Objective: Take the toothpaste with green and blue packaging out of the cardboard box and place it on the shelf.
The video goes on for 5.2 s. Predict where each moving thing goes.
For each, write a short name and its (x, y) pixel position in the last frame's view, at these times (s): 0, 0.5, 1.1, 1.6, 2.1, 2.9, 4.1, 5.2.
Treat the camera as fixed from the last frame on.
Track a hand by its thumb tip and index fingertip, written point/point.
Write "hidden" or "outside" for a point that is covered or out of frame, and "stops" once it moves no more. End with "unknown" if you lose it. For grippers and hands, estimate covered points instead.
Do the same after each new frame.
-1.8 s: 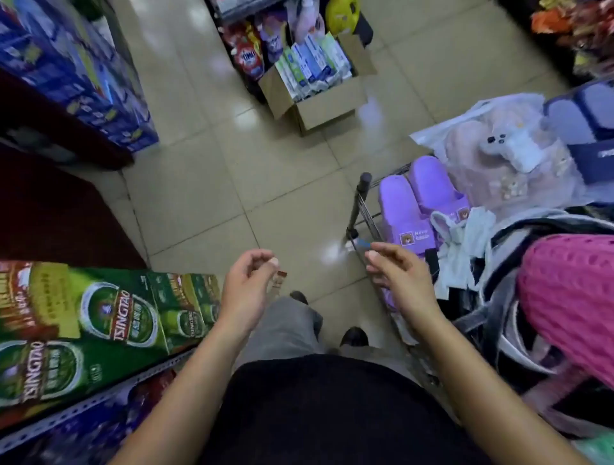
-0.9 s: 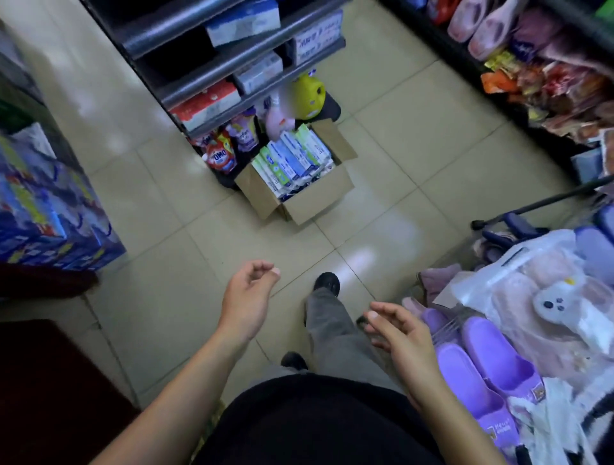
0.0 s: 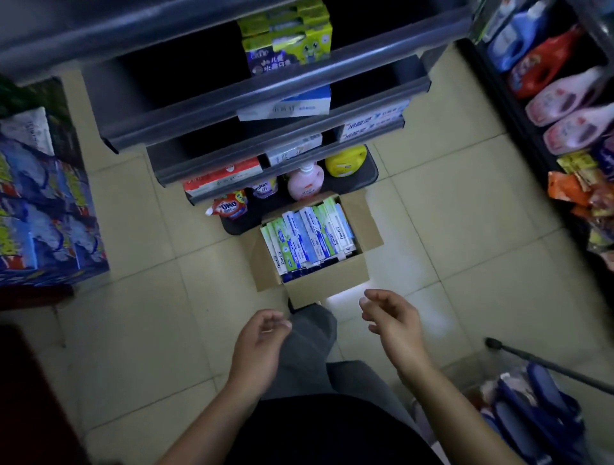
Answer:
green and blue Crest toothpaste box: (285, 245) (285, 245) (284, 243) (328, 229) (349, 206) (358, 132) (382, 78) (386, 79)
white and blue Crest 7 toothpaste box: (315, 233) (315, 233) (315, 233) (315, 233) (312, 230) (317, 189) (348, 148) (394, 105)
left hand: (285, 325)/(286, 320) (292, 251)/(290, 249) (296, 260)/(291, 262) (328, 249)/(325, 245) (326, 249)/(317, 251) (312, 164)/(307, 146) (378, 98)/(361, 87) (364, 107)/(364, 96)
right hand: (363, 300)/(363, 295) (344, 219)/(344, 219) (321, 242)/(322, 239) (326, 213)/(324, 197) (358, 192)/(362, 185) (385, 123)/(393, 108) (403, 69)/(414, 61) (416, 112)/(424, 92)

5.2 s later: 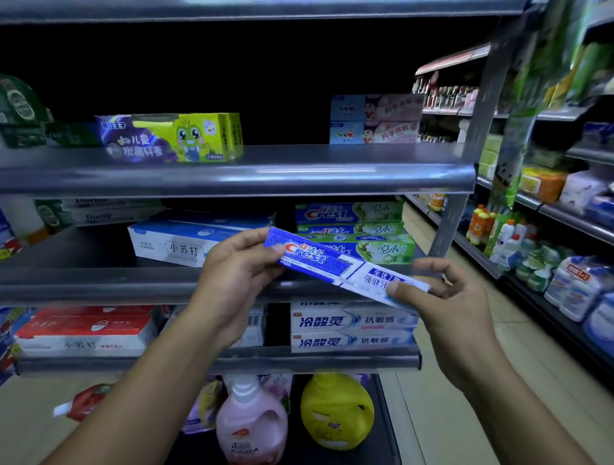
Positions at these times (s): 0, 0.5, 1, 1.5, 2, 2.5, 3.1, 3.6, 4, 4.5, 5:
white and blue Crest 7 toothpaste box: (345, 269) (355, 213) (352, 225) (350, 219) stops
green and blue Crest toothpaste box: outside outside outside outside outside outside outside outside outside outside (224, 453)
left hand: (281, 253)/(284, 237) (302, 213)/(294, 208) (305, 233)/(291, 236) (266, 303)/(255, 287) outside outside outside outside outside outside outside
right hand: (388, 289)/(411, 266) (409, 217)/(417, 204) (401, 241)/(409, 243) (351, 286)/(356, 276) outside outside outside outside outside (271, 452)/(279, 434) (269, 425)/(279, 412)

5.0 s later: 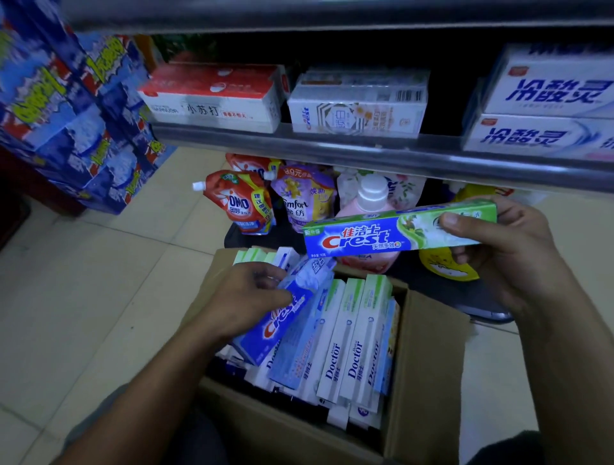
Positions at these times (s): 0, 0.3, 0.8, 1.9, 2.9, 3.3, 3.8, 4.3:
green and blue Crest toothpaste box: (399, 230) (455, 154) hidden hidden hidden hidden hidden hidden
light blue Crest toothpaste box: (285, 310) (306, 228) hidden outside hidden outside outside hidden
left hand: (292, 300)/(287, 281) (285, 236)/(314, 219) (499, 82)/(466, 31) outside outside outside outside (314, 204)/(307, 201)
right hand: (448, 219)/(450, 212) (510, 159)/(512, 158) outside outside unknown

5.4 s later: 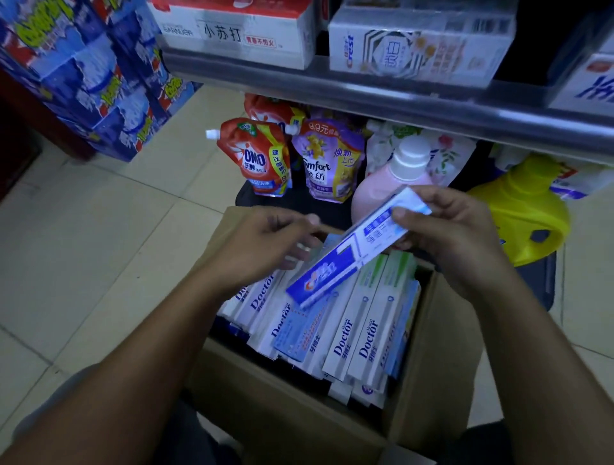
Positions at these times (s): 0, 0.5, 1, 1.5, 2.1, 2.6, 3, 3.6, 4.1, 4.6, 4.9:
white and blue Crest 7 toothpaste box: (358, 247) (410, 193) (423, 174) outside hidden hidden outside stops
light blue Crest toothpaste box: (302, 321) (331, 272) (332, 252) (432, 110) hidden outside outside hidden outside outside outside
left hand: (314, 223)/(320, 234) (340, 329)/(321, 284) (303, 259)/(314, 246) (353, 134)/(359, 60) unknown
right hand: (393, 214)/(392, 202) (469, 178)/(469, 172) (497, 161)/(497, 155) outside unknown

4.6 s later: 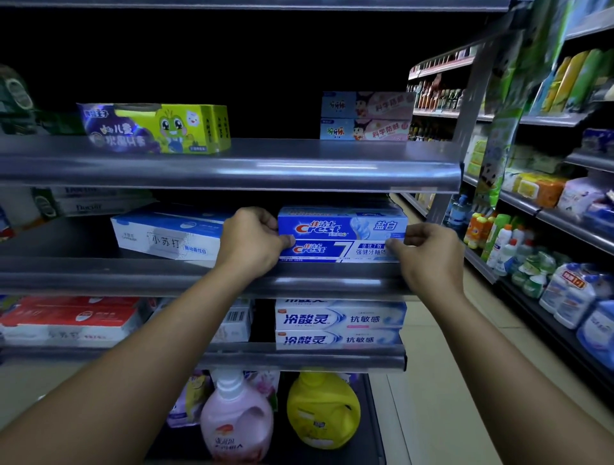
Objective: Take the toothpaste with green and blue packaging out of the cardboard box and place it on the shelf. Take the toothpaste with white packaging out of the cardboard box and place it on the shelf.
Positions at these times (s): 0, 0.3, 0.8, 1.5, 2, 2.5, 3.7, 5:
white Doctor toothpaste box: outside outside outside outside outside (257, 430) (221, 374) (103, 248)
white Doctor toothpaste box: outside outside outside outside outside outside (129, 458) outside
left hand: (296, 236)/(276, 231) (268, 258)/(254, 245) (174, 460)/(161, 459) outside outside outside outside/(132, 428) outside
right hand: (388, 237)/(400, 234) (379, 243)/(393, 231) (221, 433)/(218, 440) (238, 452)/(236, 462) (237, 443)/(243, 437) (282, 401)/(285, 406) (259, 363)/(258, 360) (113, 244)/(148, 230)

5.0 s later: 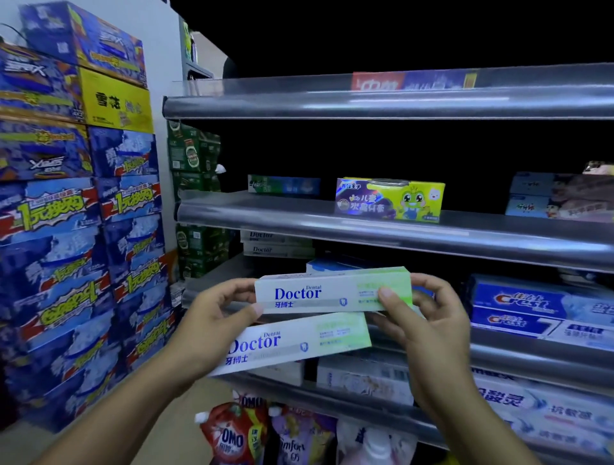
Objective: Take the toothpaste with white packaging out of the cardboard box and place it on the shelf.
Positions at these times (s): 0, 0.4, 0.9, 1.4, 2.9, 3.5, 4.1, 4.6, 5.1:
white Doctor toothpaste box: (333, 291) (261, 259) (257, 280) (253, 277) (253, 277) (253, 277) hidden hidden hidden
white Doctor toothpaste box: (288, 342) (219, 297) (212, 309) (219, 299) (245, 258) hidden hidden hidden hidden
left hand: (258, 305)/(268, 286) (196, 275)/(206, 257) (196, 286)/(212, 279) (193, 274)/(203, 253) (214, 261)/(204, 254) (288, 463)/(285, 454) outside outside outside
right hand: (383, 293)/(401, 284) (299, 266)/(306, 268) (309, 291)/(302, 294) (277, 282)/(287, 286) (296, 274)/(298, 280) (348, 458)/outside outside outside outside

